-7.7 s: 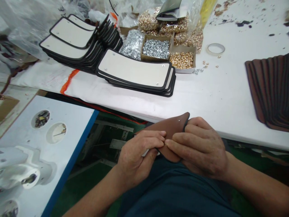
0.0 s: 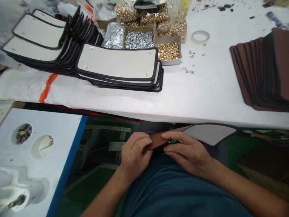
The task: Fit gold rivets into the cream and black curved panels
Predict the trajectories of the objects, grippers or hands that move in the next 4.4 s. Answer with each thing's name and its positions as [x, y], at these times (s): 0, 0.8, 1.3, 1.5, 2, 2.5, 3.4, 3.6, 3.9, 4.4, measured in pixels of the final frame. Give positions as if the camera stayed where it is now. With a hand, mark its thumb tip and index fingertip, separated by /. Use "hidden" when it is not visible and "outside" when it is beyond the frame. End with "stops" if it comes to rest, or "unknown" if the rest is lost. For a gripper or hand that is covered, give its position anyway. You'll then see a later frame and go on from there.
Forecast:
cream and brown panel with black trim: [186, 133] [189, 125] [194, 118] [194, 118] [194, 123] [191, 128] [150, 125] [138, 124] [157, 112] [162, 115]
small metal rivet: hidden hidden [164, 140] [164, 141] [166, 142] [169, 146] [167, 103] [166, 92] [167, 95] [168, 100]
left hand: [150, 143]/[152, 143] [159, 145]/[161, 143] [164, 138]/[166, 137] [165, 140]/[167, 138] [165, 143]/[169, 139] [168, 154]/[172, 154] unknown
right hand: [169, 150]/[165, 152] [168, 146]/[165, 146] [169, 141]/[167, 143] [169, 142]/[167, 144] [170, 141]/[168, 129] [173, 148]/[171, 147] [197, 75]/[196, 75] [193, 73]/[192, 74] [194, 74]/[193, 76] [192, 103]/[191, 102]

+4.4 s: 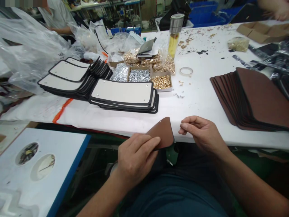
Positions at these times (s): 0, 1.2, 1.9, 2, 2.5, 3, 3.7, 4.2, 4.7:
cream and brown panel with black trim: [156, 136] [158, 153] [159, 147] [161, 146] [159, 146] [162, 141] [167, 145] [154, 150] [166, 152]
small metal rivet: [160, 124] hidden hidden hidden [170, 134] [184, 135] [197, 136] hidden hidden
small metal rivet: [181, 126] [164, 146] [167, 146] [167, 147] [166, 151] [181, 151] [194, 151] hidden hidden
left hand: [155, 146]/[159, 143] [165, 144]/[167, 140] [163, 148]/[171, 144] [163, 150]/[171, 146] [163, 162]/[169, 161] [138, 146]/[137, 141] [139, 143]/[139, 140] [138, 157]/[140, 157] [141, 164]/[147, 163]
right hand: [181, 125]/[181, 124] [166, 145]/[165, 147] [169, 146]/[167, 129] [169, 147]/[168, 141] [171, 155]/[166, 155] [198, 125]/[201, 132] [184, 91]/[183, 91] [170, 164]/[165, 165] [169, 174]/[165, 174]

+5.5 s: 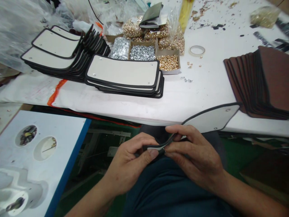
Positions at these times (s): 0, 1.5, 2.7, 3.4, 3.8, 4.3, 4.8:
cream and brown panel with black trim: [190, 125] [184, 131] [139, 120] [165, 127] [165, 131] [167, 131] [169, 129]
small metal rivet: hidden [164, 141] [159, 102] [175, 113] hidden hidden hidden
small metal rivet: hidden hidden hidden [192, 129] [187, 141] [182, 135] hidden
left hand: [158, 152]/[162, 152] [163, 151]/[168, 147] [128, 112]/[125, 103] [159, 135]/[165, 137] [164, 138]/[172, 135] [171, 134]/[172, 134] [173, 132]/[176, 129]
right hand: [172, 149]/[167, 152] [169, 145]/[166, 143] [191, 80]/[192, 77] [192, 131]/[192, 130] [187, 143]/[188, 143] [181, 138]/[182, 138] [177, 136]/[175, 137]

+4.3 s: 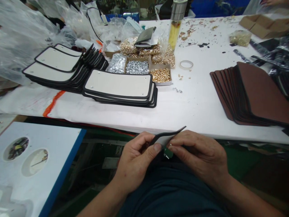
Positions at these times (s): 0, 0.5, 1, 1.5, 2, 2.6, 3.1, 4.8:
cream and brown panel with black trim: [158, 142] [157, 141] [156, 141] [155, 138] [153, 140] [155, 145] [159, 142] [154, 147]
small metal rivet: hidden hidden hidden hidden [173, 129] [175, 131] [177, 129] [174, 136]
small metal rivet: [171, 145] hidden hidden hidden hidden hidden hidden [169, 157]
left hand: [162, 145]/[163, 144] [162, 143]/[166, 140] [163, 145]/[168, 141] [163, 151]/[170, 144] [162, 159]/[169, 160] [164, 164]/[173, 166] [164, 165]/[171, 162] [163, 169]/[171, 170]
right hand: [171, 148]/[170, 148] [167, 147]/[164, 148] [167, 144]/[164, 147] [171, 146]/[169, 141] [172, 153]/[170, 151] [178, 157]/[175, 157] [184, 159]/[178, 159] [179, 160]/[174, 160]

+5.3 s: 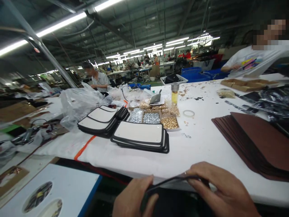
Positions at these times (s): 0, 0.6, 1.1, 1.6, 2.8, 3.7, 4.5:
cream and brown panel with black trim: [169, 181] [136, 130] [134, 126] [132, 126] [136, 129] stops
cream and brown panel with black trim: [262, 139] [262, 139] [262, 139] [272, 133] [242, 177] [199, 195] [205, 197]
small metal rivet: hidden hidden hidden hidden hidden [192, 135] outside
left hand: [149, 194]/[151, 181] [123, 117]/[123, 113] unknown
right hand: [190, 179]/[187, 177] [155, 122]/[158, 124] [162, 125]/[164, 121] [252, 140]/[261, 133] outside/[276, 172] [193, 136]/[194, 136] outside

